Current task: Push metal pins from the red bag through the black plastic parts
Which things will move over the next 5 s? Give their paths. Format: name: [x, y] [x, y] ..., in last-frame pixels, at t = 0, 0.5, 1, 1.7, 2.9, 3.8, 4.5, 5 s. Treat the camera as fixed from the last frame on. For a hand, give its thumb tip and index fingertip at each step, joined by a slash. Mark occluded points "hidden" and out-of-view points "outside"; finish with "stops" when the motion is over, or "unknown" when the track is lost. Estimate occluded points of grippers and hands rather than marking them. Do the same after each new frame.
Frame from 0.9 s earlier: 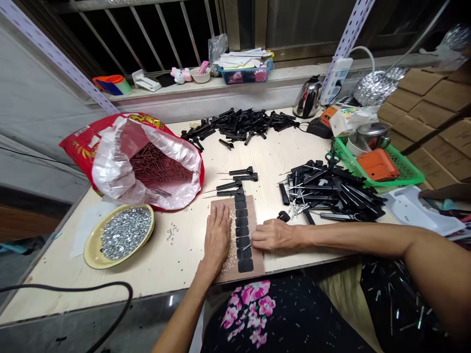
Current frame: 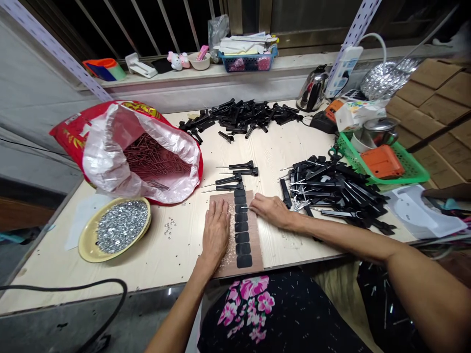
black plastic part with thin metal rod: [229, 187] [229, 187] [229, 187] [229, 187] [228, 204] [233, 210] [239, 212] [240, 213]
small silver metal pin: [246, 208] [242, 235] [244, 235] hidden hidden hidden hidden hidden
left hand: [230, 217]/[228, 204] [229, 216]/[228, 203] [230, 217]/[229, 204] [227, 219]/[228, 205] [171, 228]/[175, 228] [194, 217]/[194, 213] [201, 218]/[203, 218] [205, 219]/[206, 219]
right hand: [253, 219]/[255, 223] [255, 232]/[253, 234] [253, 234]/[255, 235] [260, 182]/[264, 183] [204, 212]/[200, 212] [210, 216]/[205, 214] [214, 218]/[215, 218] [217, 218]/[219, 219]

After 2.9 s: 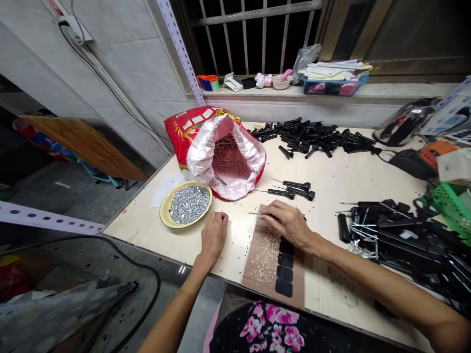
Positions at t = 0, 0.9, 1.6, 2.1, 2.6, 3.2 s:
black plastic part with thin metal rod: [286, 217] [287, 224] [293, 229] [294, 230] stops
left hand: [227, 218]/[228, 219] [255, 217]/[253, 213] [260, 221]/[259, 221] [263, 223]/[261, 222] [268, 225]/[265, 226] [269, 225]/[265, 227]
right hand: [266, 216]/[260, 214] [267, 222]/[262, 218] [271, 225]/[269, 225] [273, 226]/[273, 228] [277, 228]/[274, 230] [276, 228]/[276, 230]

